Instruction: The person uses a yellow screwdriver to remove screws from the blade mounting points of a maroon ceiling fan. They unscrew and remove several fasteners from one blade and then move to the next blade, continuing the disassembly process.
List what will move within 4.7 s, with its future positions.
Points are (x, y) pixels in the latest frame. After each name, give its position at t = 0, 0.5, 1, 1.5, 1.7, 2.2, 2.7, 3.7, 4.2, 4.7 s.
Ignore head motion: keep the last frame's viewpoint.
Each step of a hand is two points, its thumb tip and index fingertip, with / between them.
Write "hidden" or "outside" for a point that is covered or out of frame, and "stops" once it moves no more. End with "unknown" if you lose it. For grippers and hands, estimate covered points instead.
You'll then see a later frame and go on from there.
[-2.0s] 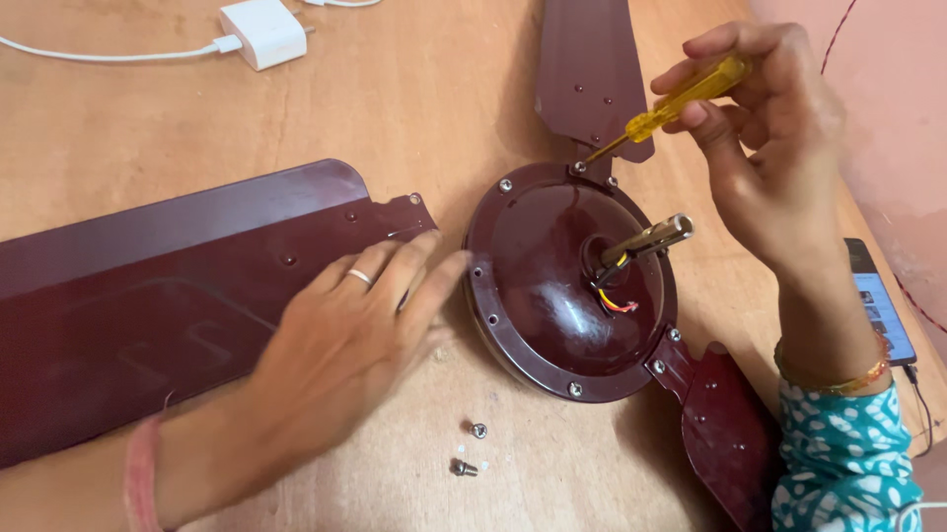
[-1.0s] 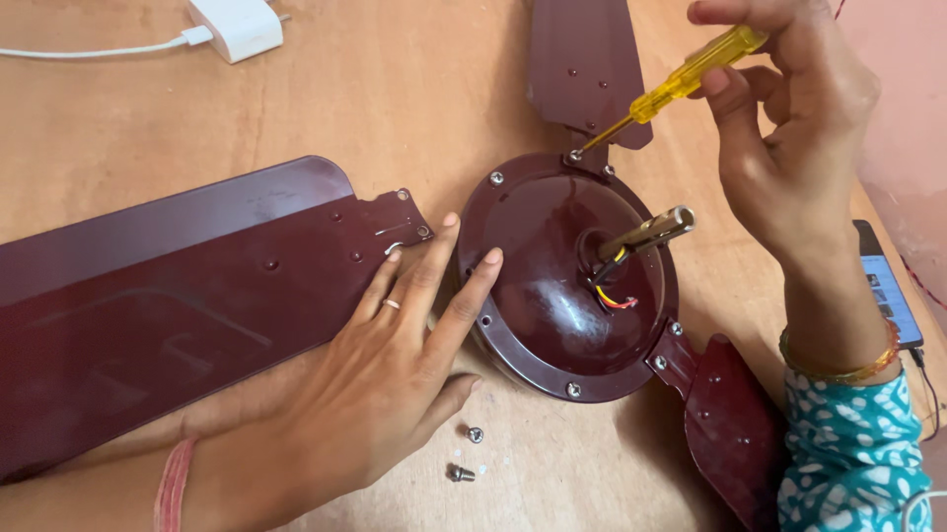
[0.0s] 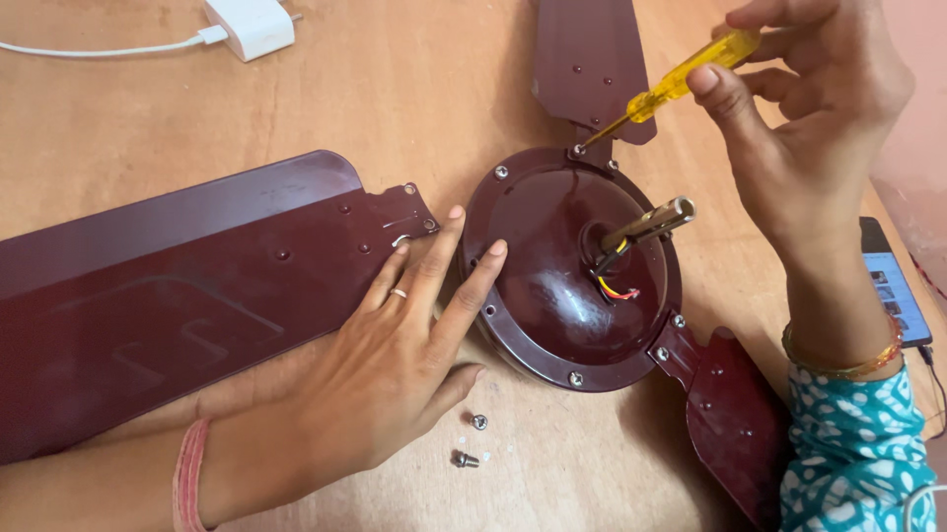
right hand: (711, 78)/(758, 33) (739, 68)/(737, 39) (738, 68)/(758, 31) (743, 75)/(750, 56) (752, 76)/(738, 43) (741, 75)/(756, 35) (735, 79)/(748, 66) (773, 89)/(774, 63) (781, 82)/(747, 49) (746, 75)/(742, 43)

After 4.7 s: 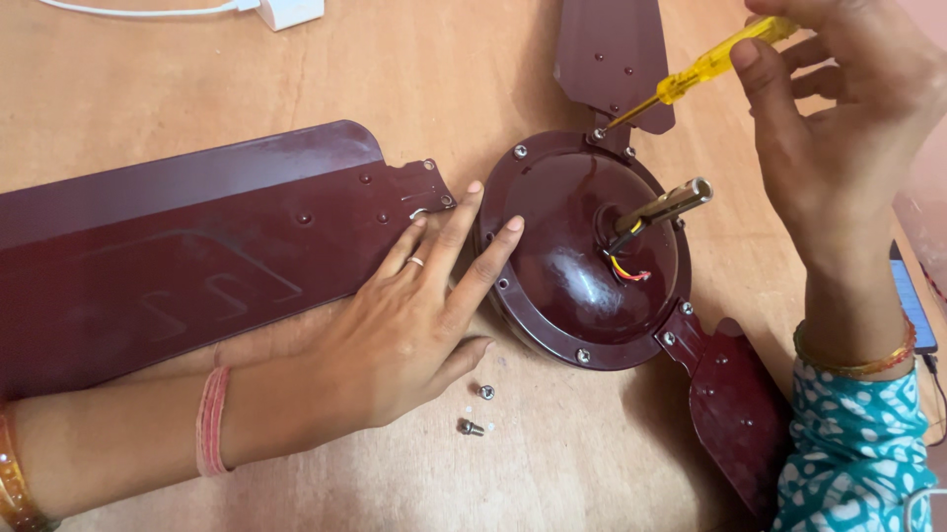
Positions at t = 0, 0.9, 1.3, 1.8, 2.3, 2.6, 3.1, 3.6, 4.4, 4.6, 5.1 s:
yellow screwdriver: (698, 74) (701, 78) (701, 68) (703, 75) (706, 82) (708, 73) (673, 267) (673, 267) (739, 270) (847, 208) (738, 62)
left hand: (488, 348)/(511, 220) (489, 349)/(513, 221) (491, 349)/(512, 222) (490, 349)/(515, 220) (489, 349)/(514, 221) (489, 349)/(514, 222) (492, 350)/(514, 224) (489, 348)/(535, 246) stops
right hand: (766, 57)/(764, 24) (770, 69)/(783, 54) (787, 53)/(791, 17) (798, 67)/(800, 49) (762, 80)/(793, 48) (768, 75)/(784, 27) (719, 90)/(708, 79) (690, 271)/(702, 253) (721, 306)/(723, 254) (832, 191)/(839, 154) (786, 74)/(808, 39)

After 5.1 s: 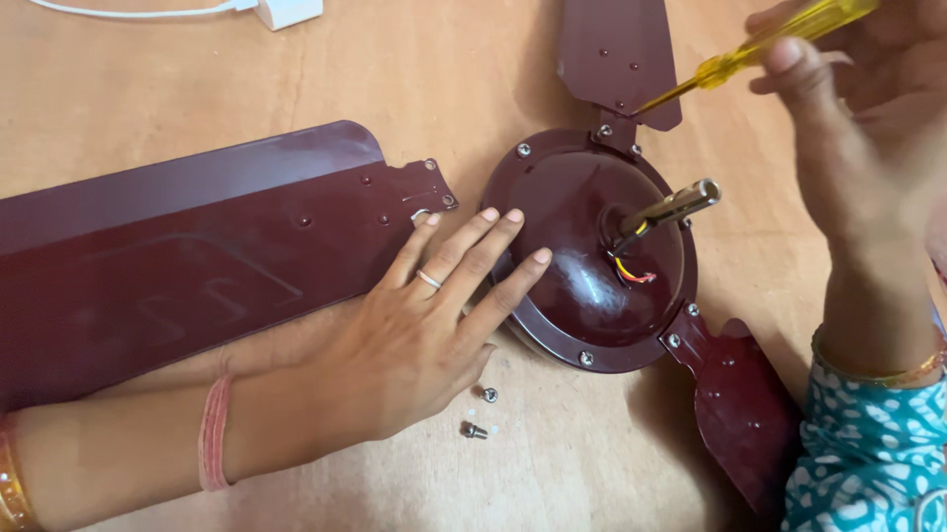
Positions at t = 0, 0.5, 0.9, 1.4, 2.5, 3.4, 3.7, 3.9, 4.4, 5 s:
yellow screwdriver: (747, 56) (713, 67) (713, 65) (713, 67) (712, 59) (712, 73) (714, 76) (717, 74) (715, 70) (716, 61)
left hand: (492, 355)/(537, 252) (494, 356)/(537, 254) (494, 356)/(540, 256) (492, 356)/(539, 256) (490, 357)/(537, 256) (480, 331)/(471, 196) stops
right hand: (798, 68)/(821, 31) (744, 66)/outside (750, 66)/(776, 16) (759, 69)/(787, 29) (778, 69)/(802, 21) (774, 72)/(792, 25) (773, 75)/(786, 30) (790, 83)/(783, 43) (773, 86)/(804, 31) (793, 79)/(803, 41)

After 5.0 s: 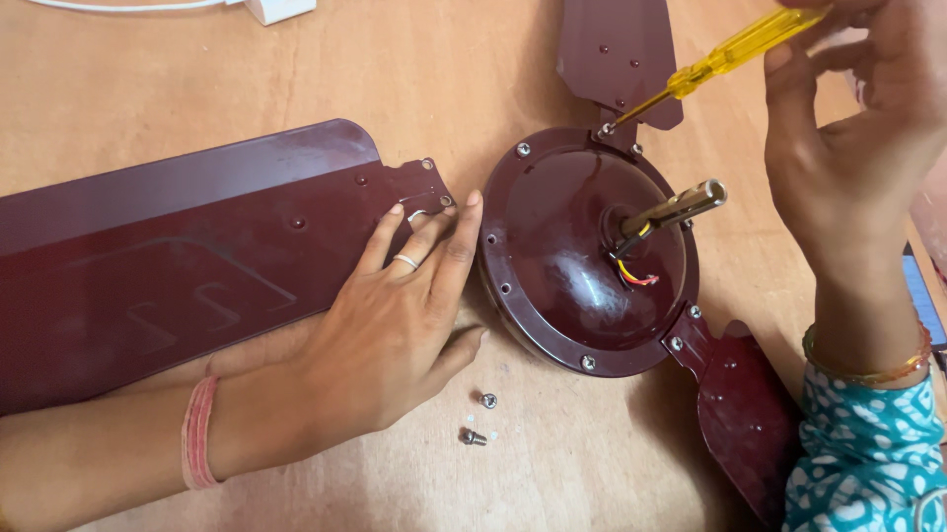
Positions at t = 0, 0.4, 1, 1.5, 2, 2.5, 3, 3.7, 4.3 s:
yellow screwdriver: (716, 62) (709, 62) (713, 69) (717, 66) (719, 60) (721, 69) (715, 70) (717, 82) (722, 66)
right hand: (793, 80)/(803, 42) (770, 84)/(796, 51) (791, 74)/(795, 50) (791, 75)/(816, 34) (781, 59)/(820, 1) (773, 91)/(806, 53) (781, 77)/(806, 45) (761, 76)/(814, 35) (787, 72)/(812, 19)

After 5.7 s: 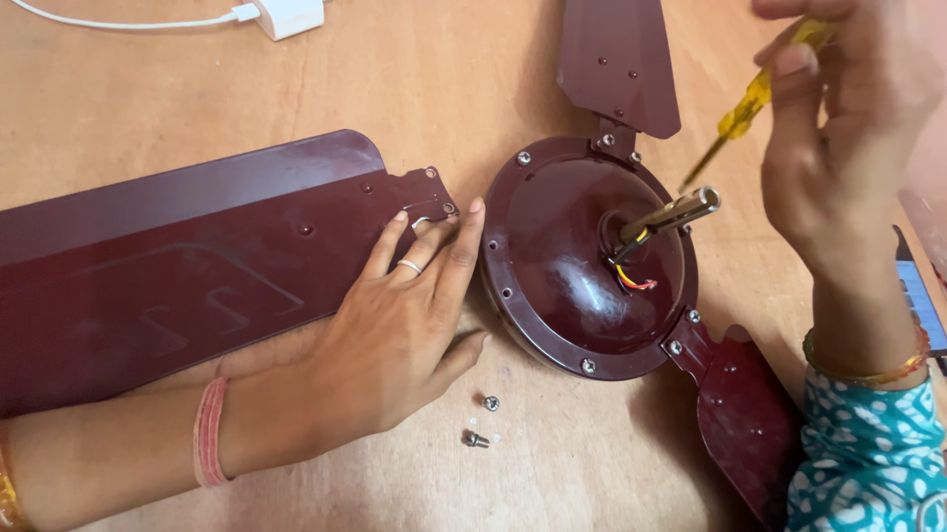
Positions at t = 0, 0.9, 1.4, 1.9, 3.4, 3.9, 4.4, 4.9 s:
yellow screwdriver: (752, 100) hidden hidden hidden hidden (702, 131) (729, 161) (750, 111)
small silver screw: (607, 139) (604, 142) (603, 142) (601, 142) (464, 138) (430, 148) stops
right hand: (800, 70)/(774, 50) (609, 150)/(621, 128) (613, 148)/(616, 133) (605, 148)/(614, 134) (480, 137)/(464, 121) outside (796, 70)/(796, 70) (764, 81)/(805, 52)

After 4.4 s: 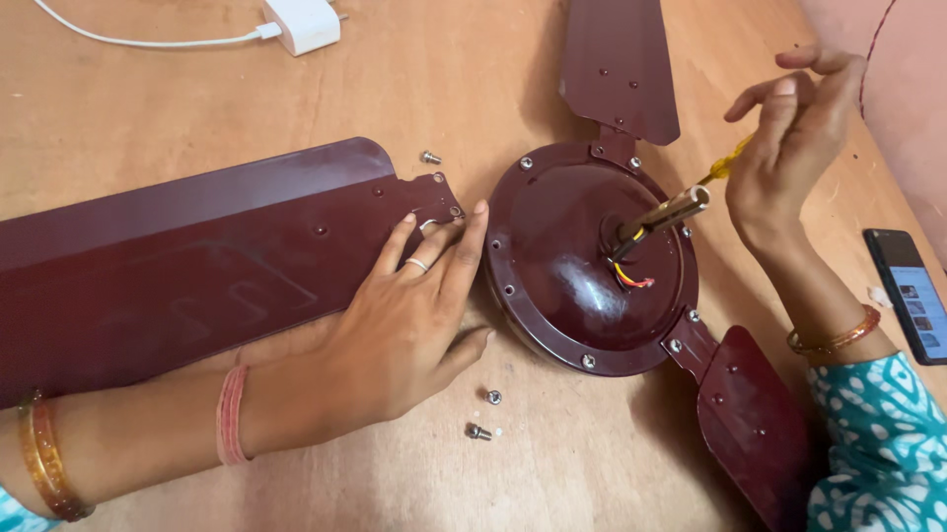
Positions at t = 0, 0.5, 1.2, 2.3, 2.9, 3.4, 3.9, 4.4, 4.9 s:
yellow screwdriver: (728, 163) (748, 114) (752, 115) (739, 115) stops
right hand: (790, 73)/(791, 73) (760, 84)/(799, 55) (767, 103)/(809, 64) (785, 110)/(800, 83) (811, 112)/(806, 92) (802, 109)/(823, 77) (791, 117)/(831, 96) (812, 114)/(822, 78) (819, 122)/(820, 97)

